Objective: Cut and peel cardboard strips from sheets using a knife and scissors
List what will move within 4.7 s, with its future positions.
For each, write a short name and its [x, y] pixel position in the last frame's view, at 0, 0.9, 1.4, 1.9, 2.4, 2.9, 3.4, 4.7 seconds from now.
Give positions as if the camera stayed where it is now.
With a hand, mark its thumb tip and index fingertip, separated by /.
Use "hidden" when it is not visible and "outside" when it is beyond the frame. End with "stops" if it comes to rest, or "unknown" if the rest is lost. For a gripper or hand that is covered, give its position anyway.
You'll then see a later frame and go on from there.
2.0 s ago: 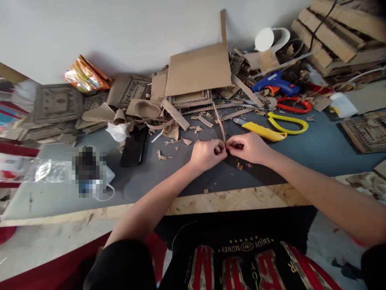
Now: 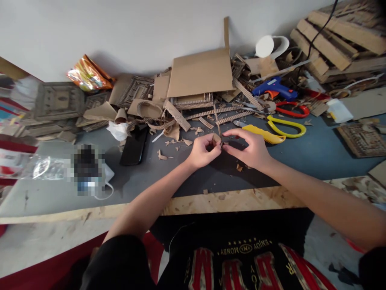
thin cardboard strip: [219, 129] [227, 131] stops
left hand: [225, 147]/[217, 148] [228, 144]/[228, 139] [228, 144]/[229, 139] [226, 142]/[229, 139] [225, 138]/[227, 140] [231, 147]/[226, 141] [229, 144]/[227, 142] [232, 153]/[226, 135]
right hand: [226, 147]/[225, 140] [228, 144]/[230, 146] [231, 144]/[234, 145] [234, 143]/[236, 145] [234, 143]/[236, 140] [228, 144]/[228, 145] [230, 143]/[231, 144] [229, 145]/[231, 147]

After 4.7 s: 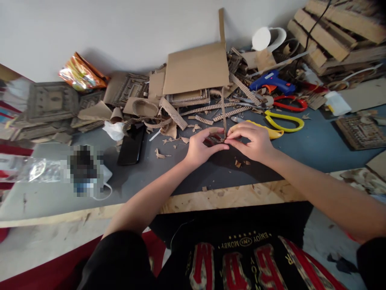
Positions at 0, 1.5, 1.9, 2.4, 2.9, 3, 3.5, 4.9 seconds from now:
left hand: [230, 149]/[224, 132] [225, 140]/[224, 135] [209, 124]/[210, 122] [225, 139]/[226, 131] [210, 127]/[210, 128] [208, 127]/[209, 122] [227, 143]/[220, 139] [222, 138]/[215, 135]
right hand: [226, 142]/[229, 143] [227, 139]/[227, 137] [230, 136]/[231, 139] [229, 140]/[225, 142] [230, 136]/[230, 139] [230, 134]/[232, 136] [227, 139]/[227, 141] [232, 134]/[236, 135]

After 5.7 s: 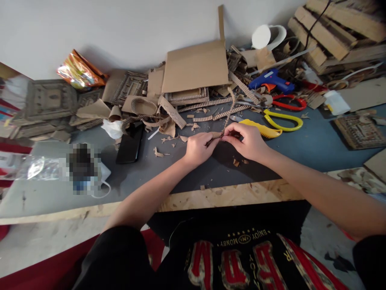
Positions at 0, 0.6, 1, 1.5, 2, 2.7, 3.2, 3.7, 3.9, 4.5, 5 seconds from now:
thin cardboard strip: [227, 123] [221, 128] [220, 130] [220, 131] [223, 126] [218, 129] [219, 131] [220, 129] [211, 116] [206, 111] [215, 116]
yellow utility knife: [259, 128] [259, 128] [259, 128] [259, 128] [259, 128] [259, 128] [259, 128] [259, 128] [259, 128] [250, 116] [235, 131]
left hand: [220, 138]/[221, 135] [225, 142]/[222, 143] [224, 143]/[223, 144] [220, 141]/[217, 143] [226, 147]/[220, 139] [225, 146]/[221, 146] [225, 146]/[219, 151] [213, 133]/[209, 147] [203, 123]/[202, 137] [205, 123]/[207, 131] [211, 127]/[213, 134]
right hand: [222, 138]/[225, 138] [225, 139]/[230, 141] [226, 141]/[231, 144] [229, 140]/[233, 141] [225, 137]/[225, 138] [227, 143]/[230, 146] [228, 142]/[234, 145] [240, 125]/[244, 132] [253, 109]/[252, 110] [247, 121]/[246, 114] [231, 135]/[225, 125]

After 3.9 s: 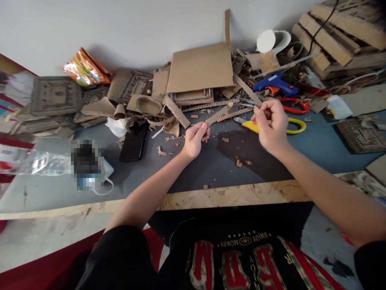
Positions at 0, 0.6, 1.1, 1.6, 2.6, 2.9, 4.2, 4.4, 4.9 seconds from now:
yellow utility knife: [252, 126] [254, 117] [240, 132] [237, 133] [237, 135] [241, 133] [237, 136] [236, 136] [242, 130]
left hand: [208, 124]/[206, 137] [210, 123]/[211, 132] [216, 127]/[217, 134] [216, 127]/[215, 134] [218, 132]/[217, 142] [214, 126]/[217, 134] [215, 128]/[218, 137] [216, 129]/[219, 138] [218, 131]/[220, 137]
right hand: [257, 111]/[256, 112] [250, 122]/[249, 116] [235, 136]/[229, 126] [233, 136]/[227, 128] [233, 135]/[227, 122] [235, 133]/[229, 121] [231, 138]/[226, 127] [230, 138]/[225, 127] [234, 130]/[231, 115]

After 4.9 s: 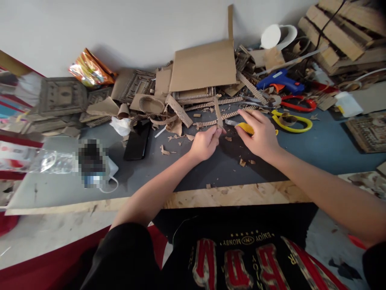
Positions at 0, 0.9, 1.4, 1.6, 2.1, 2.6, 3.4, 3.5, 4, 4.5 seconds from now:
thin cardboard strip: [218, 115] [223, 126] [231, 122] [223, 127] [222, 127] [225, 124] [223, 114] [223, 106] [222, 117] [221, 116]
yellow utility knife: [246, 128] [247, 125] [247, 125] [247, 125] [247, 125] [247, 125] [247, 124] [248, 119] [243, 131] [242, 132]
left hand: [222, 129]/[223, 136] [229, 142]/[223, 145] [227, 141]/[224, 143] [228, 143]/[224, 144] [230, 144]/[224, 146] [230, 144]/[223, 146] [215, 121]/[219, 134] [216, 121]/[219, 133] [215, 122]/[217, 136] [214, 122]/[216, 135]
right hand: [237, 128]/[234, 114] [235, 135]/[231, 137] [236, 137]/[234, 135] [233, 138]/[229, 137] [235, 136]/[232, 138] [235, 135]/[233, 138] [242, 128]/[245, 121] [243, 124]/[244, 117] [235, 134]/[234, 125] [233, 135]/[233, 126]

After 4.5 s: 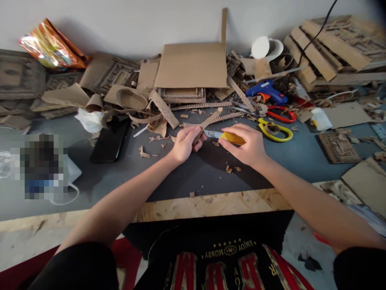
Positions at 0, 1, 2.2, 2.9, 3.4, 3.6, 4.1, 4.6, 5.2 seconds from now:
thin cardboard strip: [209, 120] [210, 121] [210, 123] [214, 133] [217, 131] [219, 130] [216, 134] [221, 127] [217, 129]
yellow utility knife: [231, 139] [233, 137] [236, 130] [244, 130] stops
left hand: [202, 126]/[203, 139] [203, 127]/[205, 141] [209, 137]/[211, 145] [216, 147]/[211, 153] [216, 147]/[212, 152] [217, 147]/[211, 154] [220, 149]/[210, 155] [216, 145]/[213, 148] [218, 146]/[211, 146]
right hand: [221, 140]/[221, 131] [222, 141]/[222, 132] [224, 138]/[223, 127] [223, 143]/[221, 144] [224, 142]/[224, 146] [223, 143]/[224, 146] [223, 147]/[225, 149] [222, 147]/[223, 137] [223, 143]/[218, 142]

